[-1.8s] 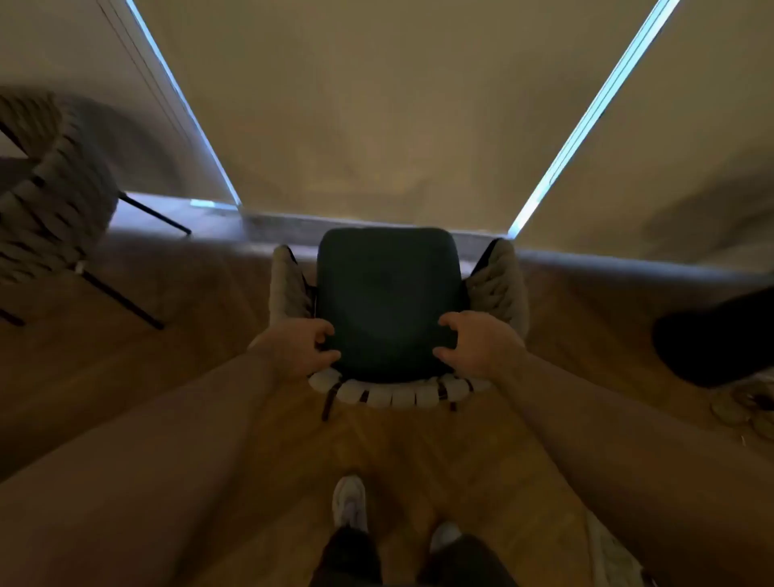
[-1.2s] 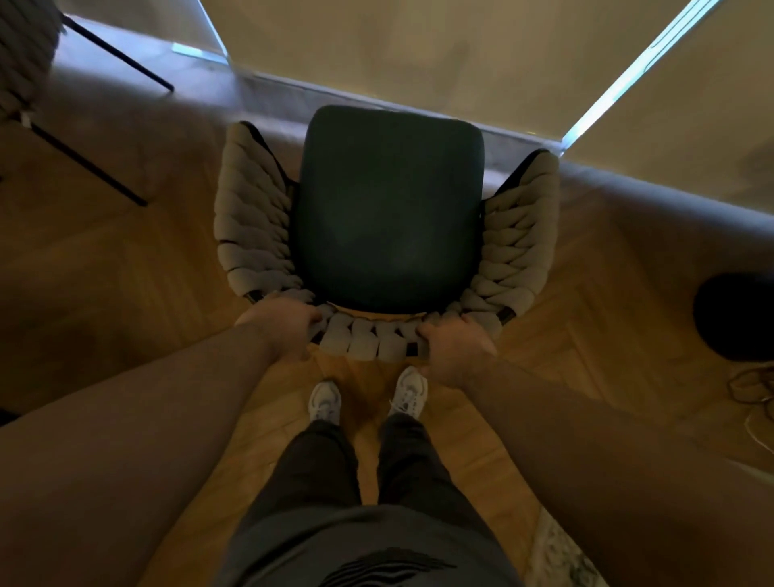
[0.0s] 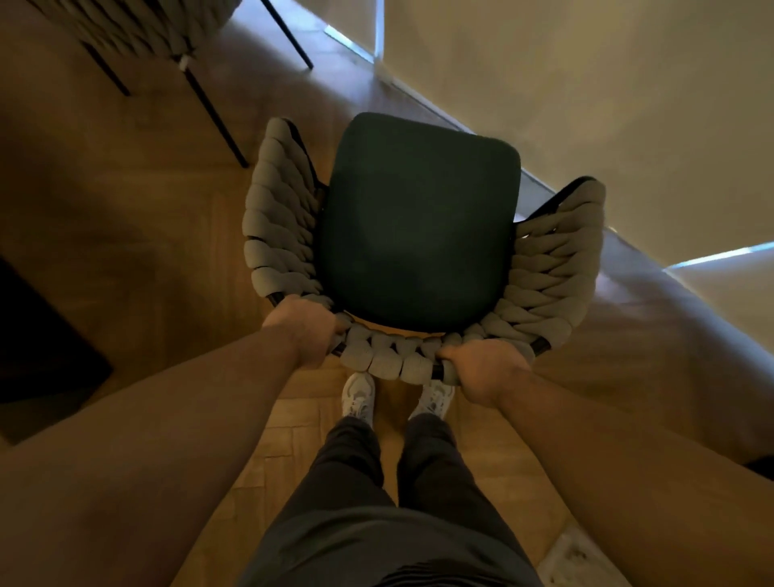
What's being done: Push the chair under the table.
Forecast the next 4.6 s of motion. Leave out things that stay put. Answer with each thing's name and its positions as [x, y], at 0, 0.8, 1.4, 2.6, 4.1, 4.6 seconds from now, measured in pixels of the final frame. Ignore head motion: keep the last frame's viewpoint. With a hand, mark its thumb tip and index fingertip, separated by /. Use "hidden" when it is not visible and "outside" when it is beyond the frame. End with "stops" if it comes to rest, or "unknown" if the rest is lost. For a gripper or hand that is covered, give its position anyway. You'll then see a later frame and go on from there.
woven chair with green seat: [417, 248] [301, 175] [240, 197] [146, 166] [12, 192] outside
left hand: [323, 340]/[335, 331] [280, 295]/[287, 289] [302, 314]/[306, 312] [263, 185]/[259, 189] [133, 179]/[142, 183] [101, 194]/[108, 199]
right hand: [463, 374]/[440, 352] [411, 247]/[386, 250] [361, 189]/[345, 210] [219, 71]/[219, 104] [43, 83]/[61, 103] [28, 102]/[41, 121]

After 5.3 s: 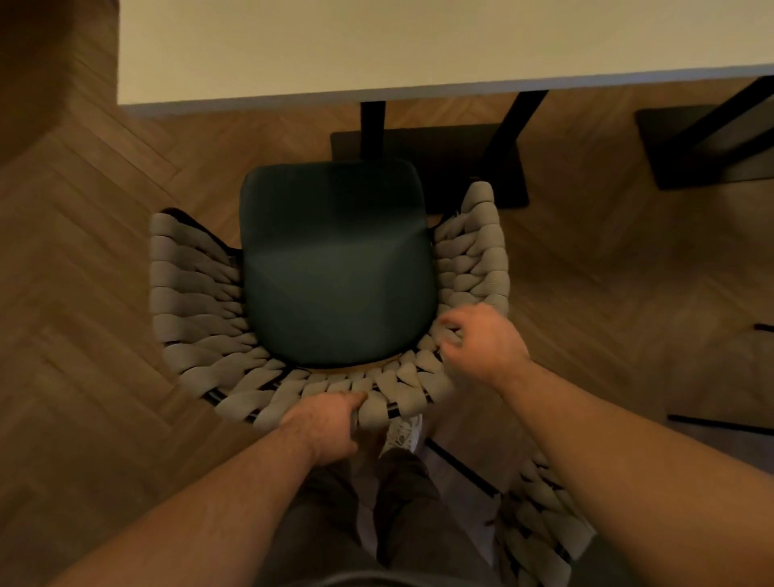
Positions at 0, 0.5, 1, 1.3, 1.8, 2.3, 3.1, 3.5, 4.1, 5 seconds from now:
woven chair with green seat: [333, 290] [322, 293] [319, 287] [328, 267] [331, 263] [343, 265] [346, 237] [344, 226] [338, 217] [380, 195]
left hand: [354, 443]/[368, 391] [362, 427]/[387, 394] [355, 401]/[379, 366] [367, 369]/[389, 339] [372, 360]/[388, 332] [305, 366]/[318, 344] [288, 307]/[306, 293] [286, 282]/[306, 274] [294, 293]/[307, 282] [492, 360]/[514, 346]
right hand: [447, 331]/[445, 312] [469, 311]/[499, 285] [463, 266]/[480, 242] [474, 242]/[489, 216] [475, 251]/[506, 222] [396, 361]/[412, 331] [415, 301]/[417, 296] [411, 272]/[414, 269] [419, 276]/[410, 251] [603, 507]/[613, 482]

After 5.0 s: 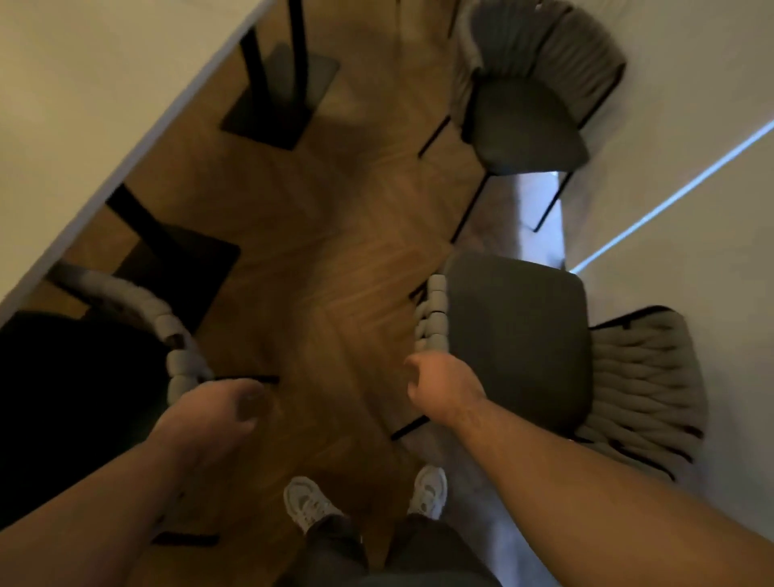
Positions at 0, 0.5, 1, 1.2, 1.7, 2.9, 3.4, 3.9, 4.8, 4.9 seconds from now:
woven chair with grey seat: [538, 357] [538, 357] [537, 369] [530, 365] [530, 362] [439, 256] [397, 248] [373, 237] [353, 238] [346, 241]
left hand: [262, 419]/[270, 387] [462, 417]/[473, 385] [509, 457]/[516, 426] [508, 472]/[514, 440] [504, 468]/[511, 457] [436, 335]/[440, 328] [432, 323]/[431, 319] [433, 300]/[430, 293] [433, 278]/[424, 268] [427, 279]/[418, 268]
right hand: [415, 381]/[408, 359] [580, 436]/[574, 411] [618, 498]/[618, 491] [616, 502]/[611, 488] [626, 485]/[602, 463] [530, 298]/[509, 294] [498, 252]/[475, 261] [469, 213]/[449, 227] [444, 203]/[426, 217] [439, 204]/[421, 217]

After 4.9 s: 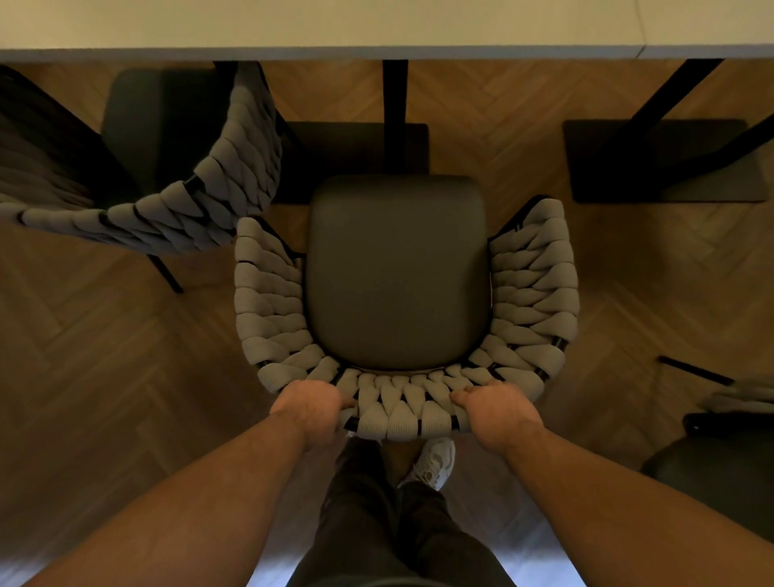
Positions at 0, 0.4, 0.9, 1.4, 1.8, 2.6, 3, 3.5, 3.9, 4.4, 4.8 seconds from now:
woven chair with grey seat: [403, 303] [382, 258] [387, 240] [395, 231] [391, 229] [381, 196] [384, 209] [385, 184] [392, 153] [394, 143] [396, 138]
left hand: [332, 419]/[359, 404] [304, 355]/[324, 351] [310, 344]/[332, 328] [273, 282]/[238, 238] [264, 279]/[254, 264] [277, 231]/[246, 189] [299, 296]/[311, 278] [320, 264]/[331, 254] [339, 239]/[343, 230] [344, 227]/[352, 215] [348, 229]/[350, 213]
right hand: [476, 412]/[452, 390] [452, 360]/[425, 341] [447, 347]/[424, 327] [417, 365]/[393, 328] [401, 368]/[381, 323] [372, 323]/[374, 291] [424, 316]/[409, 300] [444, 279]/[435, 275] [458, 235]/[450, 231] [462, 216]/[456, 216] [463, 222]/[458, 212]

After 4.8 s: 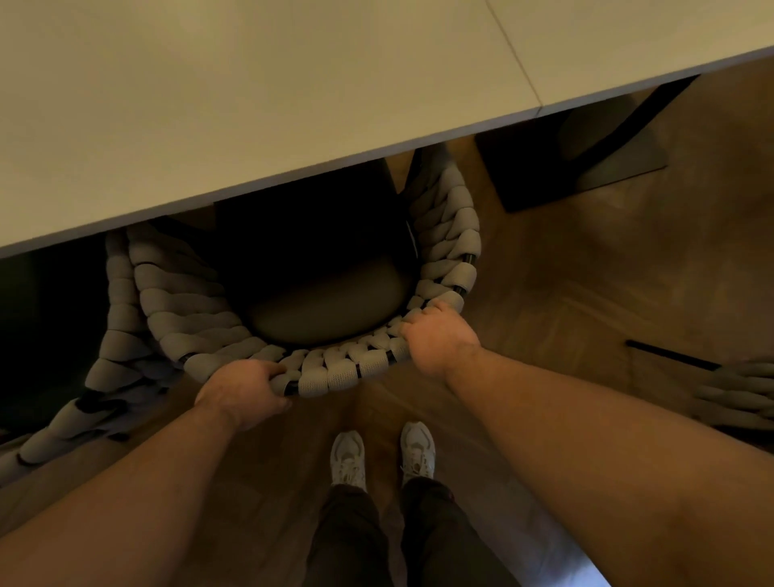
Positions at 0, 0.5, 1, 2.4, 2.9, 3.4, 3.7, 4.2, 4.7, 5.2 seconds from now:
woven chair with grey seat: [314, 272] [331, 233] stops
woven chair with grey seat: [738, 399] [738, 399] [738, 399] [738, 399] [738, 399] [738, 399] [738, 399] [738, 399] [738, 399] outside
left hand: [293, 397]/[289, 368] [318, 392]/[321, 371] [447, 396]/[451, 381] outside outside outside outside outside outside outside
right hand: [414, 343]/[405, 327] [482, 409]/[460, 383] [667, 574]/[643, 537] outside outside outside outside outside outside outside

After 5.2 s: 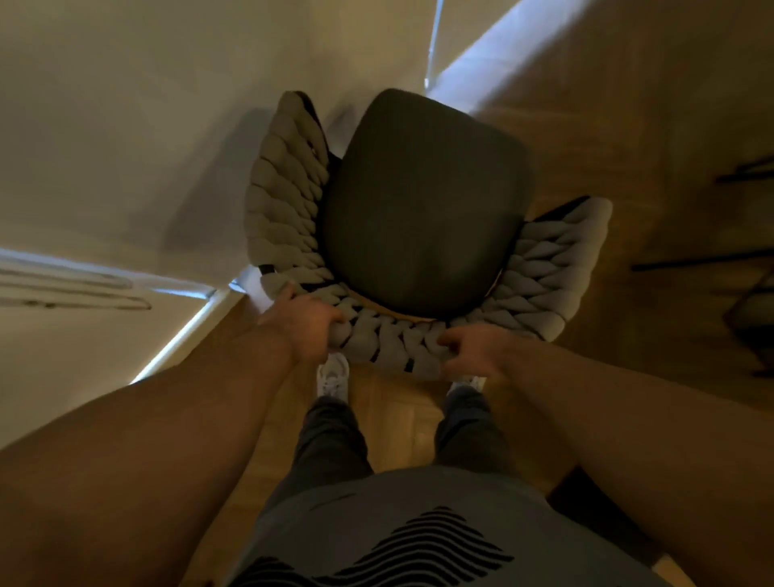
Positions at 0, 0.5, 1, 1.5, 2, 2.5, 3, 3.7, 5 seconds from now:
woven chair with grey seat: [421, 236] [411, 236] [417, 230] [454, 243] [537, 294] [581, 313] [605, 339] [612, 363] [631, 363]
left hand: [329, 350]/[342, 320] [302, 312]/[314, 301] [300, 303]/[324, 292] [332, 265]/[343, 268] [439, 257]/[457, 258] [537, 216]/[538, 230] [601, 227]/[593, 239] [663, 234]/[648, 245] [670, 230]/[658, 240]
right hand: [432, 375]/[440, 336] [434, 392]/[445, 355] [451, 366]/[455, 354] [451, 381]/[461, 377] [500, 416]/[510, 419] [521, 383]/[523, 387] [540, 385]/[542, 389] [547, 344]/[540, 347] [563, 335]/[564, 343]

